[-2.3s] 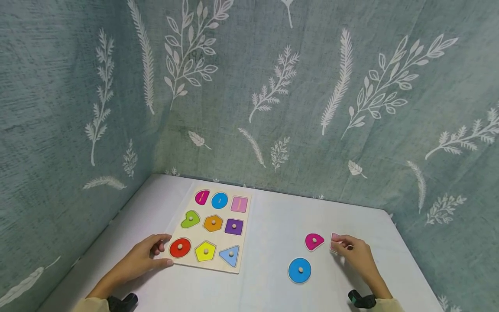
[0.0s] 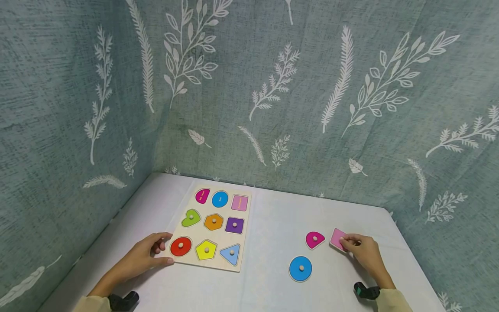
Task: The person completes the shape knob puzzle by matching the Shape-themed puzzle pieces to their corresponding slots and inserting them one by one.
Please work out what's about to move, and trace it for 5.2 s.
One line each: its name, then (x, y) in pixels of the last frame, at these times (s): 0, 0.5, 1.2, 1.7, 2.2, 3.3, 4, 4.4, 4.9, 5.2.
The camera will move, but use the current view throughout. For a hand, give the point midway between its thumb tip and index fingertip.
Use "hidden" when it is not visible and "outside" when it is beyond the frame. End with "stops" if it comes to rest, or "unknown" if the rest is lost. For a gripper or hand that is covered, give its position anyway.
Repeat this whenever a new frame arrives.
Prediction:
pink square puzzle piece: (340, 240) (334, 238) (327, 236) (323, 234) (317, 232) (300, 225) (286, 219) (277, 217) (267, 215) (260, 211)
right hand: (334, 238) (328, 235) (322, 234) (317, 232) (312, 231) (294, 224) (280, 218) (271, 217) (261, 215) (255, 212)

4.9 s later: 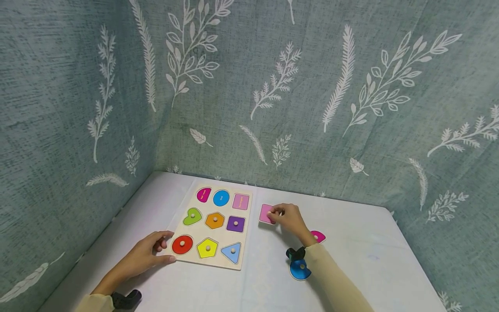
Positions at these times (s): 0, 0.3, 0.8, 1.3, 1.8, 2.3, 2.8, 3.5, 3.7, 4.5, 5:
pink square puzzle piece: (268, 214) (261, 210) (254, 209) (249, 207) (244, 206) (243, 203) stops
right hand: (262, 214) (256, 211) (249, 209) (244, 207) (240, 204) (239, 203) (238, 203) (235, 202) (235, 202) (249, 205) (269, 220)

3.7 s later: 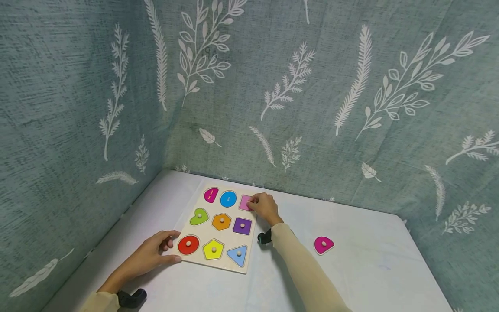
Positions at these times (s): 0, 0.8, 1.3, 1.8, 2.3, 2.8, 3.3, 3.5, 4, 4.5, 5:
blue round puzzle piece: (306, 278) (306, 278) (306, 278) (306, 278) (306, 278) (307, 275) (307, 275) (307, 275) (307, 269) (300, 262) (292, 256)
right hand: (242, 203) (257, 207) (277, 223) (292, 246) (305, 272) (304, 276) (301, 272) (301, 272) (301, 266) (295, 259) (287, 253)

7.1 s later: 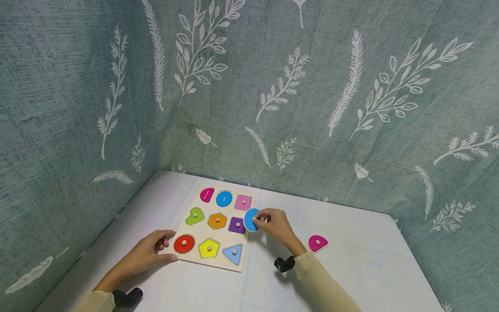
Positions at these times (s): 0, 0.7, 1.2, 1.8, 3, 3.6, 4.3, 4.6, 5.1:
blue round puzzle piece: (253, 220) (243, 214) (236, 211) (230, 208) (225, 206) (224, 205) (224, 200) stops
right hand: (248, 219) (237, 213) (231, 211) (225, 206) (219, 206) (218, 204) (219, 199) stops

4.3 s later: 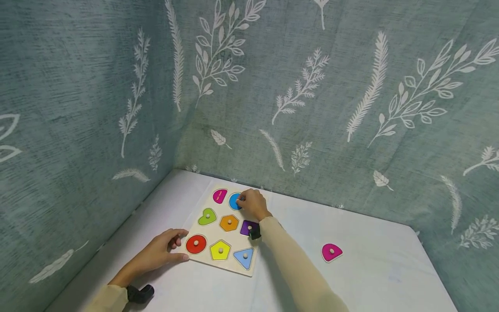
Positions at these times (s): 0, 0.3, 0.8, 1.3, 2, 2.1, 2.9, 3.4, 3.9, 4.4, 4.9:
right hand: (231, 201) (232, 199) (231, 199) (231, 199) (231, 200) (231, 201) (270, 212) (293, 228) (316, 245) (323, 253) (326, 252)

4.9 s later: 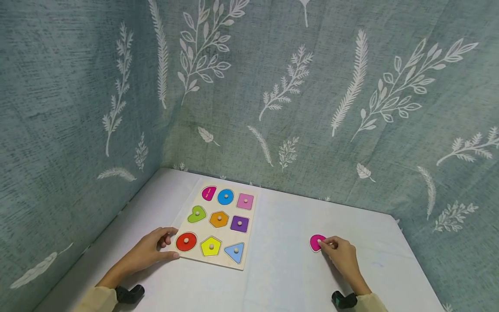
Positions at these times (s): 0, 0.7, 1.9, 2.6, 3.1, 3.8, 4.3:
magenta semicircle puzzle piece: (318, 243) (318, 242) (300, 232) (287, 227) (278, 220) (256, 211) (242, 204)
right hand: (314, 243) (312, 243) (294, 232) (281, 226) (272, 221) (250, 212) (237, 204)

